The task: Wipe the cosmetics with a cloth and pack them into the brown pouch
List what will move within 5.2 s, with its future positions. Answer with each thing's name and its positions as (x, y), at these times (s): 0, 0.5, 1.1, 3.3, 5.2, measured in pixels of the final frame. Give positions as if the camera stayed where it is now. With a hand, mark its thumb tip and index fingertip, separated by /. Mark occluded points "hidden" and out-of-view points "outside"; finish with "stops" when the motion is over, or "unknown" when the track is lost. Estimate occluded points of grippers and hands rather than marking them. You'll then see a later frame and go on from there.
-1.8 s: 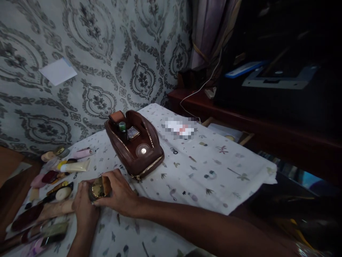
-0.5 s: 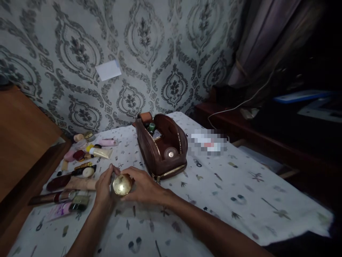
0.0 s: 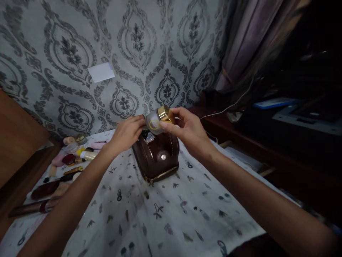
frosted jar with gold lid: (159, 120) (156, 121) (145, 127) hidden hidden
left hand: (142, 127)/(146, 128) (144, 131)/(142, 135) (143, 130)/(138, 133) (118, 164)/(119, 170) (64, 159)/(63, 159)
right hand: (158, 124)/(164, 116) (152, 125)/(159, 119) (141, 130)/(145, 128) (147, 128)/(144, 124) (143, 135)/(138, 136)

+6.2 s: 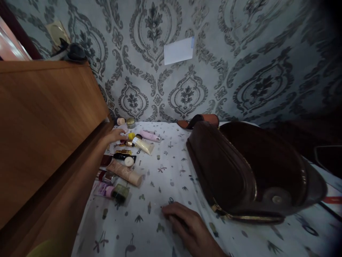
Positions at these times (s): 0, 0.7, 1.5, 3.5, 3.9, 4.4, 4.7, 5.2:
red jar with amber lid: (123, 141) (130, 149) (182, 212) (177, 215) (179, 224) (181, 216) (173, 232) (184, 213)
white wiping cloth: (122, 133) (122, 144) (183, 205) (156, 200) (179, 204) (167, 204) (164, 197) (176, 198)
left hand: (127, 137)/(126, 135) (132, 147)/(132, 139) (183, 194)/(190, 192) (152, 181)/(159, 177) (182, 201)/(188, 196) (170, 185)/(173, 196) (161, 183)/(167, 190) (182, 204)/(179, 191)
right hand: (171, 216)/(162, 217) (173, 216)/(165, 207) (188, 213)/(179, 201) (174, 227)/(177, 207) (176, 229)/(174, 217) (176, 228)/(184, 210) (169, 250)/(174, 225) (177, 223)/(183, 208)

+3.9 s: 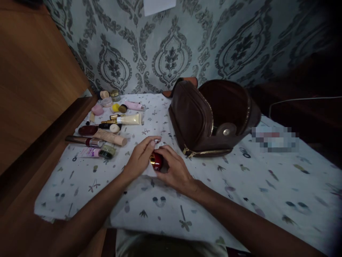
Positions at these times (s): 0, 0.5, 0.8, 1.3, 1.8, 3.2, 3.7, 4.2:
red jar with amber lid: (156, 161) (158, 154) (151, 166) (161, 153) (165, 155) (169, 142) (165, 146) (163, 148)
white wiping cloth: (155, 145) (146, 145) (144, 144) (153, 142) (163, 148) hidden hidden hidden
left hand: (157, 140)/(163, 140) (147, 129)/(151, 142) (141, 132)/(148, 139) (158, 144)/(157, 137) (160, 151)/(168, 149) unknown
right hand: (154, 164)/(152, 155) (153, 162)/(159, 148) (147, 174)/(150, 158) (154, 159)/(159, 148) (158, 158)/(164, 153) (162, 151)/(168, 131) (157, 156)/(164, 137) (155, 159)/(162, 138)

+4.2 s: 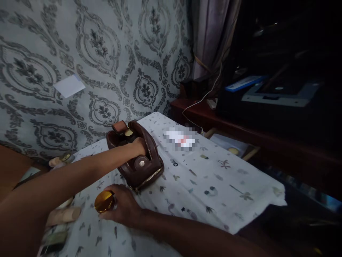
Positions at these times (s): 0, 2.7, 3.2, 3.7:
left hand: (151, 153)/(151, 149) (118, 136)/(119, 133) (117, 134)/(118, 133) (114, 134)/(116, 132)

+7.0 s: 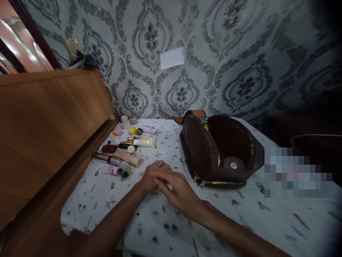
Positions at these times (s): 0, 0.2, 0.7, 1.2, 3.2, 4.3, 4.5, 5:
peach jar with blue lid: (124, 119) (124, 119) (124, 119) (124, 119) (132, 119) (171, 167) (167, 171) (164, 172)
white wiping cloth: hidden hidden (165, 168) (164, 167) (127, 119) (168, 163) (161, 162) (153, 170)
left hand: (167, 177)/(169, 175) (164, 175)/(166, 175) (164, 172)/(165, 171) (162, 168)/(165, 168) (133, 119)/(129, 115) (171, 162)/(173, 157) (163, 156)/(166, 157) (159, 156)/(160, 158)
right hand: (157, 179)/(147, 176) (160, 164)/(156, 163) (165, 162)/(163, 161) (167, 161)/(164, 161) (166, 160)/(162, 165) (167, 174)/(170, 162) (167, 173)/(166, 163) (170, 167)/(165, 167)

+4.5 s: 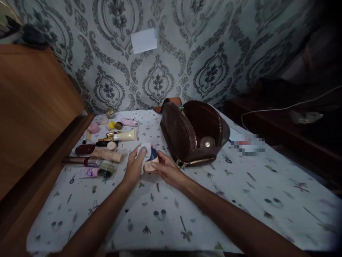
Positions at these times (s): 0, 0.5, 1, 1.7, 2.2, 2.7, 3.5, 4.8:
peach jar with blue lid: (151, 161) (144, 164) (149, 164) (138, 169) (138, 171) (136, 170) (141, 165) (140, 164)
white wiping cloth: (144, 153) (137, 162) (147, 160) (140, 162) (136, 162) (133, 166) (138, 159) (140, 161)
left hand: (145, 147)/(148, 147) (141, 148)/(142, 150) (150, 157)/(153, 150) unknown
right hand: (151, 163)/(150, 153) (154, 157)/(149, 157) (146, 168)/(150, 155) (144, 173)/(145, 157) (145, 174)/(144, 159) (144, 176)/(144, 159) (145, 171)/(148, 153) (151, 161)/(148, 154)

